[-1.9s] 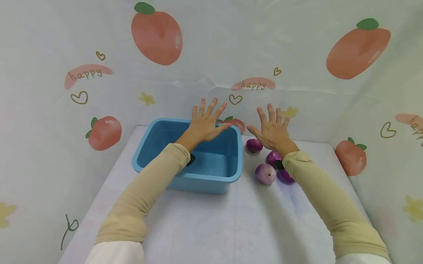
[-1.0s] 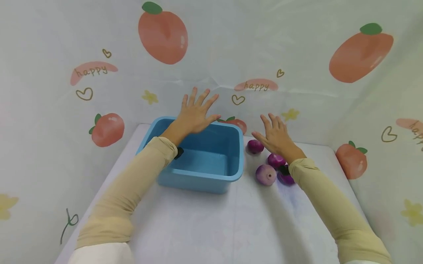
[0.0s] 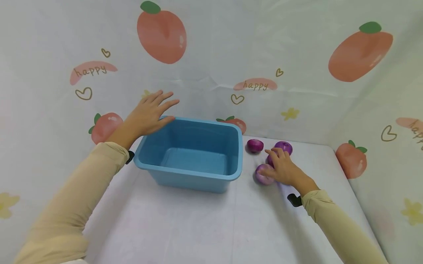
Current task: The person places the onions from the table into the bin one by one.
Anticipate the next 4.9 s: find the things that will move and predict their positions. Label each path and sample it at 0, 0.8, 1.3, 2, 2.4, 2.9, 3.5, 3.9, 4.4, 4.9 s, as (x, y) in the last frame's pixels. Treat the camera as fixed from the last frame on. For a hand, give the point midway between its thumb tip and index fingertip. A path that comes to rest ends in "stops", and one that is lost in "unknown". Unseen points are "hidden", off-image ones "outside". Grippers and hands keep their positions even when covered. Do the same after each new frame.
large purple onion with a pale end: (265, 174) (262, 174) (261, 174) (263, 162) (261, 149) (240, 131) (210, 116) (191, 119) (173, 128) (169, 139)
left hand: (173, 109) (160, 127) (154, 126) unknown
right hand: (262, 162) (258, 175) (259, 175) (263, 163) (258, 149) (238, 132) (207, 117) (187, 120) (169, 130) (166, 140)

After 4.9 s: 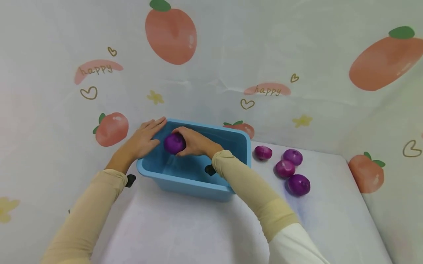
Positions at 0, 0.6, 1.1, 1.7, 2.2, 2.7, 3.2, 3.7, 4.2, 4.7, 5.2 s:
large purple onion with a pale end: (174, 144) (176, 155) (177, 155) (178, 160) stops
right hand: (171, 144) (173, 156) (175, 156) (176, 155) (173, 148) (186, 129) (239, 119) (262, 135) (259, 147) (257, 156) (258, 158)

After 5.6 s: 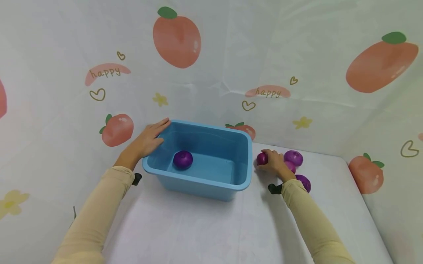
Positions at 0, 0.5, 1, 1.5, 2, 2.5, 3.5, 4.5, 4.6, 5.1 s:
small magenta onion: (263, 159) (266, 152) (266, 137) (252, 128) (223, 125) (193, 131) (179, 150) (174, 162) (174, 164) (176, 173)
right hand: (258, 159) (263, 151) (265, 135) (251, 125) (221, 124) (190, 130) (175, 149) (171, 162) stops

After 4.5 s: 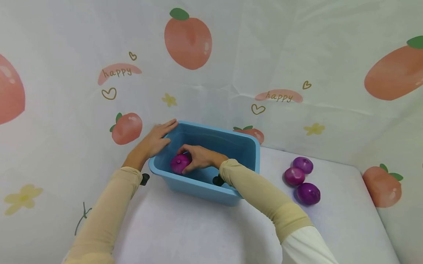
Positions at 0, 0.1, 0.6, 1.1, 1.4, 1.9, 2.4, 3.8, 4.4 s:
small magenta onion: (180, 164) (180, 165) (183, 174) stops
round magenta onion: (294, 177) (294, 177) (294, 177) (294, 177) (294, 177) (294, 177) (294, 177) (281, 174) (277, 168)
right hand: (177, 164) (177, 163) (177, 163) (181, 144) (193, 132) (237, 124) (282, 141) (279, 174) (274, 165)

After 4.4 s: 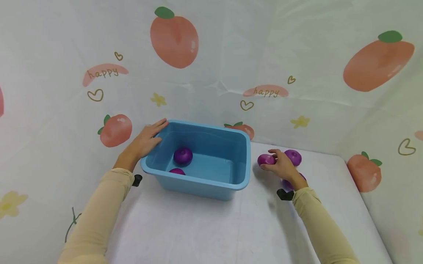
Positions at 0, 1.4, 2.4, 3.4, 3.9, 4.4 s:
round magenta onion: (266, 161) (238, 126) (189, 129) (197, 154) (198, 155) (199, 160)
right hand: (264, 159) (236, 126) (186, 129) (195, 155) stops

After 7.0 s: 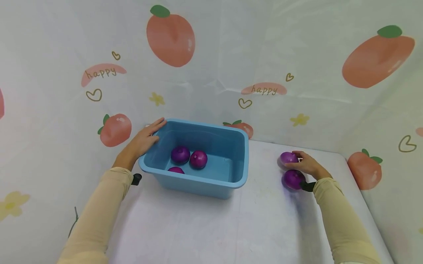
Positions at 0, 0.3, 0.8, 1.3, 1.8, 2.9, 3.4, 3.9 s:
flat violet onion: (289, 159) (288, 160) (283, 148) (266, 126) (220, 126) (185, 154) (189, 161) (194, 171)
right hand: (290, 158) (289, 159) (283, 148) (266, 125) (219, 123) (181, 153) (185, 161) (187, 161)

